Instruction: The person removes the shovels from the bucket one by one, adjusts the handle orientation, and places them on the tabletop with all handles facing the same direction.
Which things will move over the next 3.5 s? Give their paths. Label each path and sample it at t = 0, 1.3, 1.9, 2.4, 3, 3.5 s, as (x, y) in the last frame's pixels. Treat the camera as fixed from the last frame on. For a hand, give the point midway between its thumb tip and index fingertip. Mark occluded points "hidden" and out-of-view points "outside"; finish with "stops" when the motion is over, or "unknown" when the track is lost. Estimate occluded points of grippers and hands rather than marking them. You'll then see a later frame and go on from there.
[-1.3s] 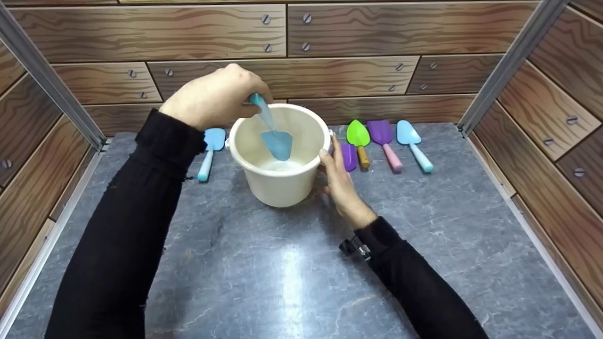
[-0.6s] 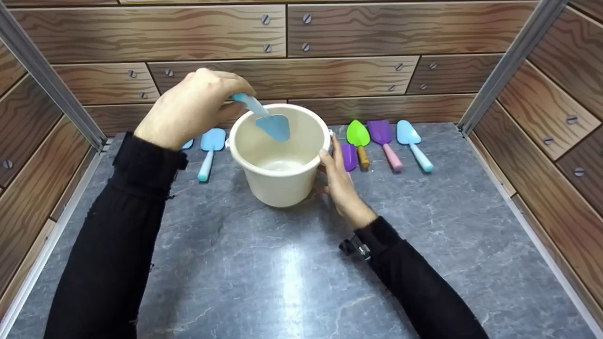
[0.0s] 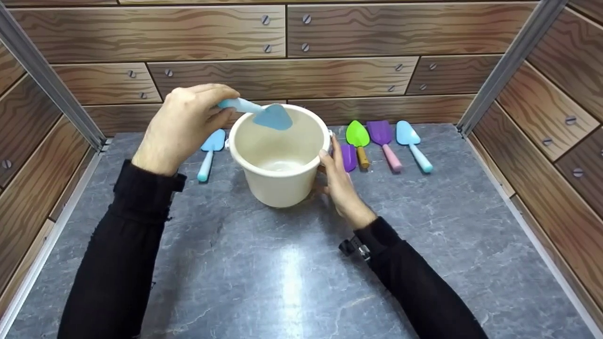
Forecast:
light blue pointed toy shovel: (256, 110) (217, 99) (192, 116) (193, 139) (184, 152) (179, 159)
left hand: (247, 111) (204, 109) (185, 120) (186, 138) (183, 150) (181, 157)

